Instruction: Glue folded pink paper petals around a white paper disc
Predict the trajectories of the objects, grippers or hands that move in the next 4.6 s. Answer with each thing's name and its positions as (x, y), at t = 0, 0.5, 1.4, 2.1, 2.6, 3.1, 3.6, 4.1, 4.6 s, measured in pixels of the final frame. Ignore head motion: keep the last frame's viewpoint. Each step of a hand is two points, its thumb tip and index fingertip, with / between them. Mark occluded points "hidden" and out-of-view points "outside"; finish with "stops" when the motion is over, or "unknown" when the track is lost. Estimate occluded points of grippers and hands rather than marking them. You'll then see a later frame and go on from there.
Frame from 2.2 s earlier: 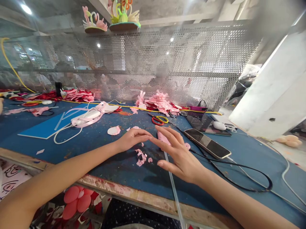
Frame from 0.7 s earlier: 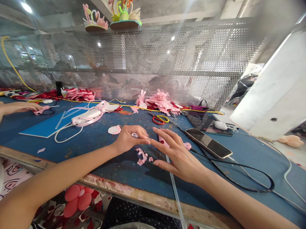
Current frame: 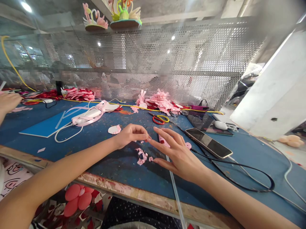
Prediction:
left hand: (150, 136)/(147, 139) (147, 129)/(143, 144) (159, 168)/(153, 166) (154, 150)/(156, 153) (156, 150)/(156, 151) (155, 150)/(154, 152) stops
right hand: (156, 158)/(147, 141) (157, 154)/(152, 133) (153, 158)/(154, 132) (157, 150)/(156, 133) (159, 148)/(158, 134) (158, 147)/(158, 135) (159, 149)/(157, 137) stops

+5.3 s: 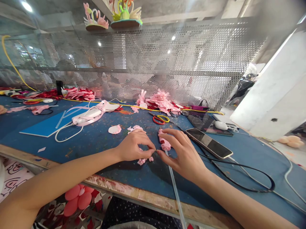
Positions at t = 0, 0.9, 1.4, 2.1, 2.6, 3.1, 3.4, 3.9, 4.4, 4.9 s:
pink hot glue gun with glue stick: (164, 142) (164, 142) (164, 142) (168, 138) (172, 135) (166, 144) (166, 145) stops
small pink paper petal: hidden hidden hidden hidden (140, 128) (144, 129) stops
left hand: (154, 149)/(154, 153) (142, 125)/(141, 125) (131, 124)/(132, 126) (133, 122)/(134, 123) (139, 126)/(140, 126) (144, 129)/(142, 128) (145, 130)/(145, 130) stops
right hand: (160, 149)/(158, 136) (165, 141)/(166, 137) (167, 140)/(168, 141) (174, 145)/(170, 139) (170, 137)/(173, 136) (163, 146)/(167, 146) (165, 146)/(169, 148) (166, 147)/(170, 150) stops

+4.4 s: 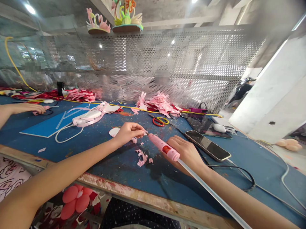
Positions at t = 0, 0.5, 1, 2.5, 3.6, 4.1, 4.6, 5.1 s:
pink hot glue gun with glue stick: (164, 148) (164, 147) (165, 147) (161, 142) stops
small pink paper petal: (145, 132) (145, 132) (146, 133) (155, 147) (157, 146) (158, 147) stops
left hand: (145, 132)/(144, 132) (145, 133)/(144, 132) (145, 133)/(144, 132) (155, 146)/(154, 145) (156, 146)/(154, 144) (157, 148)/(157, 148) (156, 147)/(158, 148) (154, 149)/(148, 140)
right hand: (164, 149)/(170, 153) (164, 149)/(169, 152) (164, 148)/(170, 152) (162, 151)/(157, 151) (160, 148)/(169, 144) (160, 149)/(171, 145) (159, 149)/(169, 145) (161, 151)/(167, 147)

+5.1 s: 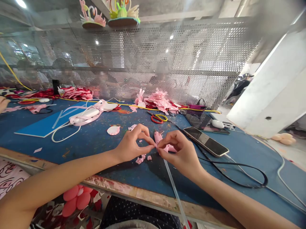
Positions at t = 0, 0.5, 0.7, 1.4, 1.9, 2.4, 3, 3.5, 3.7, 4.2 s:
small pink paper petal: (156, 146) (157, 150) (157, 150) (157, 152) hidden hidden hidden hidden hidden hidden
left hand: (152, 146)/(146, 137) (153, 149)/(152, 148) (153, 149)/(153, 148) (152, 151)/(152, 159) (155, 151)/(156, 158) (151, 138)/(153, 139) (147, 144)/(148, 145) (143, 134)/(149, 137) (141, 136)/(148, 137) (136, 140)/(147, 143)
right hand: (159, 148)/(166, 144) (161, 152)/(165, 151) (162, 150)/(165, 153) (163, 154)/(164, 155) (163, 149)/(168, 153) (164, 140)/(171, 145) (171, 148)/(164, 143) (172, 151)/(165, 143) stops

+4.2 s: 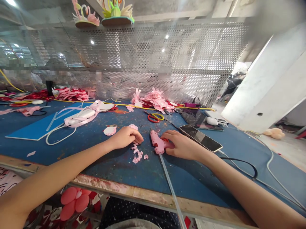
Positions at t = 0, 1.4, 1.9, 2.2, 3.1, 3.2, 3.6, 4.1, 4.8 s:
pink hot glue gun with glue stick: (158, 142) (187, 121) (186, 124) (187, 120) (170, 119) (171, 123) (182, 110) (182, 112) (181, 113)
left hand: (132, 139)/(143, 142) (157, 131)/(160, 131) (160, 135)/(161, 146) (161, 132)/(160, 137) (160, 127)/(156, 137) (165, 132)/(162, 142) (122, 120)/(122, 123) (125, 132)/(125, 131) (128, 124)/(129, 123)
right hand: (168, 148)/(160, 141) (184, 127)/(173, 129) (181, 134)/(172, 135) (182, 129)/(173, 132) (159, 136)/(167, 127) (161, 136)/(168, 129) (172, 117)/(176, 121) (176, 116)/(172, 121) (177, 117)/(173, 124)

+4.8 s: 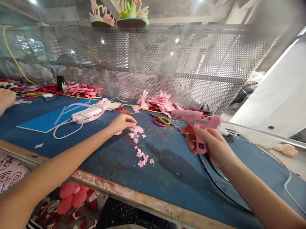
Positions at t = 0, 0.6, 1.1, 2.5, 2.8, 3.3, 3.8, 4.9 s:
pink hot glue gun with glue stick: (197, 121) (194, 123) (188, 126) (170, 136) (170, 136) (172, 135) (166, 140) (166, 140)
small pink paper petal: hidden hidden (142, 127) (147, 130) (147, 130) (144, 127) (158, 140) (162, 143)
left hand: (135, 125)/(136, 124) (138, 123)/(137, 119) (142, 125)/(138, 117) (145, 129)/(140, 122) (145, 130)/(140, 123) (142, 127)/(137, 122) (158, 139)/(151, 125) (162, 142)/(153, 129)
right hand: (193, 125)/(186, 131) (190, 125)/(184, 134) (182, 129)/(179, 137) (166, 138)/(166, 147) (166, 139)/(166, 147) (167, 140)/(172, 146) (169, 144)/(166, 140) (163, 148)/(164, 145)

